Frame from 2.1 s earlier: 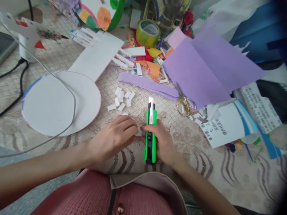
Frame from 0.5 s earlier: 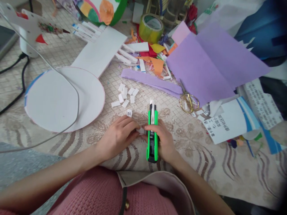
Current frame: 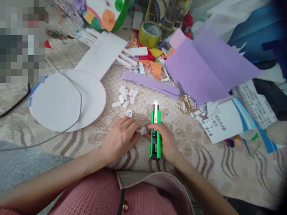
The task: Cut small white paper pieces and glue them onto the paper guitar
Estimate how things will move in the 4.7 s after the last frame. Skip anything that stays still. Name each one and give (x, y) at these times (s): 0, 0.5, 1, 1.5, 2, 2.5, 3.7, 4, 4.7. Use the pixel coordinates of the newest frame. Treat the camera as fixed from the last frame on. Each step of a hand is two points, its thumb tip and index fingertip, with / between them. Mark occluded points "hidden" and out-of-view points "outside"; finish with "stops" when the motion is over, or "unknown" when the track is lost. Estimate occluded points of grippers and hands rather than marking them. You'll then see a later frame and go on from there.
green utility knife: (156, 132) (158, 135) (154, 133) (157, 140) (156, 141) (159, 143) (157, 141) (157, 141) (154, 140)
small white paper rectangle: (143, 131) (142, 132) (144, 133) (145, 135) (145, 136) (145, 138) (145, 137) stops
left hand: (138, 131)/(140, 131) (137, 135)/(143, 128) (140, 136)/(144, 130) (140, 136)/(148, 131) (141, 136)/(147, 134) stops
right hand: (148, 135)/(146, 129) (148, 138)/(149, 129) (149, 135)/(143, 134) (147, 142)/(150, 134) (151, 141)/(147, 136) (151, 143)/(149, 138) (151, 142)/(147, 137) (150, 142)/(148, 137) (148, 140)/(143, 136)

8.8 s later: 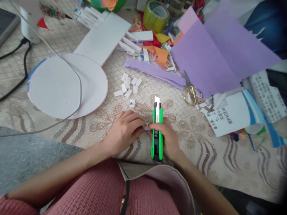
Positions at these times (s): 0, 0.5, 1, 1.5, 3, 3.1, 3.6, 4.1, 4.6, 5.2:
green utility knife: (157, 131) (157, 131) (178, 129) (159, 131) (184, 128) (188, 130) (184, 126) (181, 127) (187, 133) (189, 133)
left hand: (143, 127)/(145, 127) (143, 128)/(146, 128) (146, 134)/(148, 133) (146, 135)/(148, 133) (148, 137)/(149, 136) (148, 137)/(149, 136) (148, 138)/(148, 137) (144, 133)/(147, 136) (151, 138)/(148, 140) (150, 138)/(147, 140)
right hand: (151, 132)/(147, 128) (151, 131)/(147, 127) (162, 128)/(170, 121) (152, 131)/(150, 129) (185, 136)/(170, 114) (184, 136)/(169, 121) (170, 131)/(164, 115) (164, 126)/(161, 114) (165, 130)/(160, 122) (164, 130)/(155, 126)

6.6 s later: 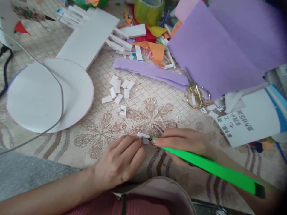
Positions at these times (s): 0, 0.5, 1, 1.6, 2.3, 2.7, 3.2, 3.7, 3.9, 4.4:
green utility knife: (207, 166) (213, 171) (200, 159) (197, 159) (216, 168) (202, 186) (188, 193) (170, 198) (165, 197) (159, 198)
left hand: (143, 153)/(141, 155) (143, 152)/(141, 154) (142, 154)/(141, 156) (142, 153)/(141, 155) (142, 153)/(141, 156) (142, 153)/(142, 154) (142, 154)/(141, 154) (143, 157)/(142, 155) (144, 155)/(143, 155) (143, 156)/(146, 151)
right hand: (168, 147)/(154, 144) (176, 151)/(162, 147) (166, 147)/(155, 141) (161, 147)/(147, 141) (174, 148)/(161, 144) (169, 159)/(169, 147) (164, 160)/(165, 145) (154, 169)/(154, 155) (152, 169)/(151, 156) (150, 169)/(147, 154)

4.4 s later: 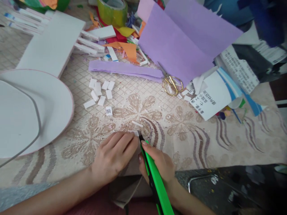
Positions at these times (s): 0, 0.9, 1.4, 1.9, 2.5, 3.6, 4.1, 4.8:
green utility knife: (155, 176) (150, 177) (147, 180) (146, 182) (164, 182) (150, 138) (156, 129) (180, 88)
small white paper rectangle: (135, 133) (136, 133) (135, 134) (135, 134) (134, 134) (121, 131) (121, 131) (109, 101)
small white paper template piece: hidden hidden hidden hidden hidden (110, 129) (116, 131) (101, 93)
thin white paper sliver: (137, 124) (137, 124) (137, 124) (137, 124) (137, 124) (137, 125) (142, 115) hidden
left hand: (135, 147)/(138, 142) (131, 146)/(139, 139) (132, 148)/(137, 140) (133, 147)/(137, 140) (129, 141)/(136, 136) (111, 129)/(116, 122) (120, 132)/(127, 127) (103, 94)/(109, 87)
right hand: (144, 157)/(139, 144) (139, 156)/(135, 140) (139, 158)/(134, 143) (137, 163)/(133, 146) (147, 153)/(149, 139) (140, 130)/(137, 119) (148, 120)/(143, 110) (169, 77)/(173, 67)

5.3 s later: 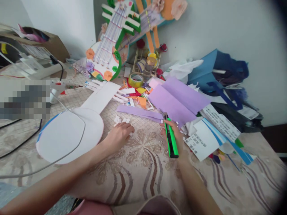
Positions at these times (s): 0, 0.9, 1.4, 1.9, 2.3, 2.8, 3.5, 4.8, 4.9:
green utility knife: (170, 137) (139, 109) (133, 105) (149, 111) (140, 104) (129, 102) (143, 104) (155, 148) (159, 149)
left hand: (127, 134)/(132, 134) (126, 131)/(130, 128) (127, 132)/(130, 128) (126, 131)/(129, 128) (127, 132)/(130, 129) (127, 132)/(130, 130) (127, 132)/(130, 131) (126, 131)/(128, 129) (129, 134)/(131, 132)
right hand: (163, 129)/(164, 122) (137, 106)/(136, 100) (134, 100)/(133, 97) (140, 107)/(145, 103) (136, 100)/(135, 98) (128, 99)/(124, 97) (140, 101)/(138, 99) (148, 143)/(148, 139) (150, 144)/(152, 139)

